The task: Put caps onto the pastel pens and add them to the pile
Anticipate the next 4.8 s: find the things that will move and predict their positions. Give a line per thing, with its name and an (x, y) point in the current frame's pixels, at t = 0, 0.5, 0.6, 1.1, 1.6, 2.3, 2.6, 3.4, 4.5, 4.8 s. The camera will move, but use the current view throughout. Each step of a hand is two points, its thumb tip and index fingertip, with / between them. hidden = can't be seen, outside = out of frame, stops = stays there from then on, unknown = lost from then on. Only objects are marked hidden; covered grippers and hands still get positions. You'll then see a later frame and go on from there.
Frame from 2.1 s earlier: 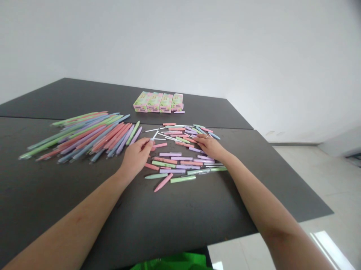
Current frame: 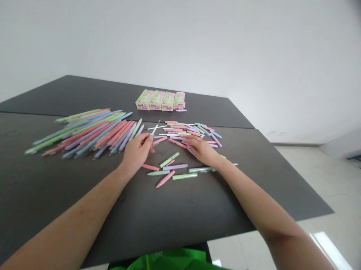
blue pen barrel with white refill: (152, 134) (150, 130) (150, 131) (162, 137) (161, 137) (167, 139) (166, 139) (160, 137) (165, 145) (165, 145)
bunch of loose pastel pen caps and parts: (186, 146) (188, 148) (188, 148) (192, 141) (193, 143) (188, 142) stops
left hand: (153, 137)/(155, 141) (150, 133)/(153, 138) (151, 133)/(153, 139) (163, 139)/(164, 146) (164, 139)/(165, 143) (169, 142)/(168, 149) (167, 142)/(166, 149) (160, 141)/(162, 140) (168, 148)/(171, 145) (168, 148)/(170, 145)
right hand: (190, 146)/(181, 141) (172, 185)/(163, 165) (170, 181)/(162, 165) (179, 152)/(171, 144) (214, 171)/(211, 153) (196, 146)/(194, 143) (196, 144)/(194, 138) (203, 150)/(201, 150) (198, 152)/(197, 154) (202, 149)/(201, 151)

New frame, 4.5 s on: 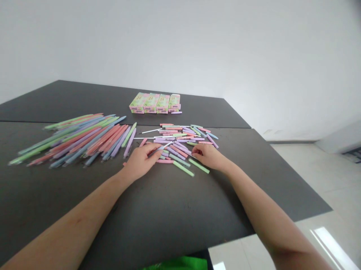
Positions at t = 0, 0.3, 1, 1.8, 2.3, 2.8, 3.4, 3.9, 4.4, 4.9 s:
blue pen barrel with white refill: (160, 149) (160, 149) (163, 153) (154, 145) (157, 147) (156, 146) (164, 157) (168, 159) (165, 155) (164, 154)
blue pen cap: hidden hidden hidden hidden hidden hidden (201, 134) (211, 134) (196, 134) (193, 146)
left hand: (163, 152)/(166, 149) (162, 152)/(165, 149) (165, 156)/(168, 150) (157, 148)/(159, 141) (158, 149)/(160, 143) (158, 149)/(160, 143) (164, 159)/(169, 155) (166, 162)/(171, 157) (163, 158)/(170, 151) (161, 157)/(170, 149)
right hand: (194, 154)/(194, 156) (198, 151)/(198, 154) (192, 156)/(192, 157) (215, 139)/(208, 137) (204, 132)/(201, 132) (203, 135)/(203, 136) (207, 138)/(204, 138) (214, 136)/(213, 135) (200, 138)/(199, 138) (199, 146)/(195, 146)

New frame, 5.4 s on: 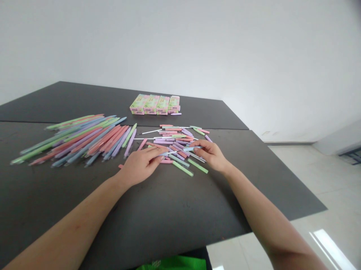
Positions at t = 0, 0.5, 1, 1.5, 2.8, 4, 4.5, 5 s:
blue pen barrel with white refill: (163, 154) (166, 156) (167, 159) (168, 158) stops
blue pen cap: (191, 149) (187, 152) (181, 156) (181, 156) (179, 157) (178, 157) (180, 159) (181, 159)
left hand: (161, 157)/(169, 151) (162, 159)/(171, 152) (164, 160)/(172, 155) (164, 160)/(173, 155) (167, 161)/(173, 156) (164, 160)/(170, 155) (167, 162)/(173, 158) (167, 162)/(172, 159)
right hand: (194, 149)/(189, 149) (188, 154)/(184, 154) (181, 158)/(179, 156) (181, 158)/(179, 157) (181, 156)/(184, 164) (184, 157)/(184, 162) (179, 162)/(177, 159) (179, 163)/(177, 161)

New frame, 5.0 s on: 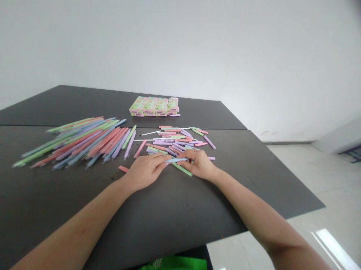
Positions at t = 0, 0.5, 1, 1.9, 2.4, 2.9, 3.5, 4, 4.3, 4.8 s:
right hand: (178, 164)/(176, 161) (178, 164)/(177, 162) (179, 161)/(178, 165) (181, 160)/(178, 158) (181, 161)/(177, 158) (181, 160)/(178, 158) (181, 158)/(181, 164) (181, 165)/(181, 158) (181, 159)/(182, 160) (182, 155)/(187, 167)

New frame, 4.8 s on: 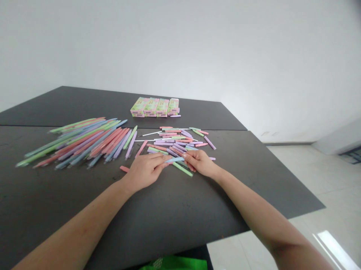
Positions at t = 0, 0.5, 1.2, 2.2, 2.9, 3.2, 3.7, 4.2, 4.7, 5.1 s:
right hand: (183, 156)/(188, 167) (182, 161)/(178, 160) (182, 163)/(177, 159) (184, 162)/(179, 159) (183, 158)/(188, 169) (183, 162)/(182, 160) (184, 156)/(188, 166) (183, 156)/(186, 165) (182, 159)/(183, 165) (182, 160)/(182, 158)

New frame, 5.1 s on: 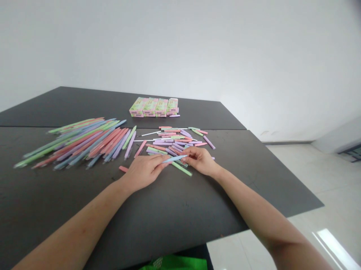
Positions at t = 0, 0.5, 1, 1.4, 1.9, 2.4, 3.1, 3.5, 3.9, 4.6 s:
blue pen barrel with white refill: (168, 160) (168, 161) (168, 163) (166, 161) (160, 155) (156, 149) (161, 155) (171, 169) (173, 173) (166, 164)
blue pen cap: (179, 157) (178, 159) (177, 162) (182, 157) (194, 148) (195, 146) hidden hidden hidden hidden
left hand: (166, 164)/(171, 159) (167, 164)/(171, 159) (166, 166)/(171, 162) (166, 164)/(170, 160) (161, 157)/(166, 151) (157, 152)/(160, 146) (160, 157)/(166, 152) (170, 171)/(177, 167) (173, 174)/(179, 173) (163, 166)/(171, 162)
right hand: (181, 160)/(181, 158) (182, 156)/(188, 167) (179, 163)/(183, 170) (183, 161)/(181, 159) (193, 149)/(192, 149) (193, 145)/(190, 146) (198, 148)/(197, 148) (188, 149)/(186, 147) (184, 151)/(185, 150) (187, 151)/(186, 151)

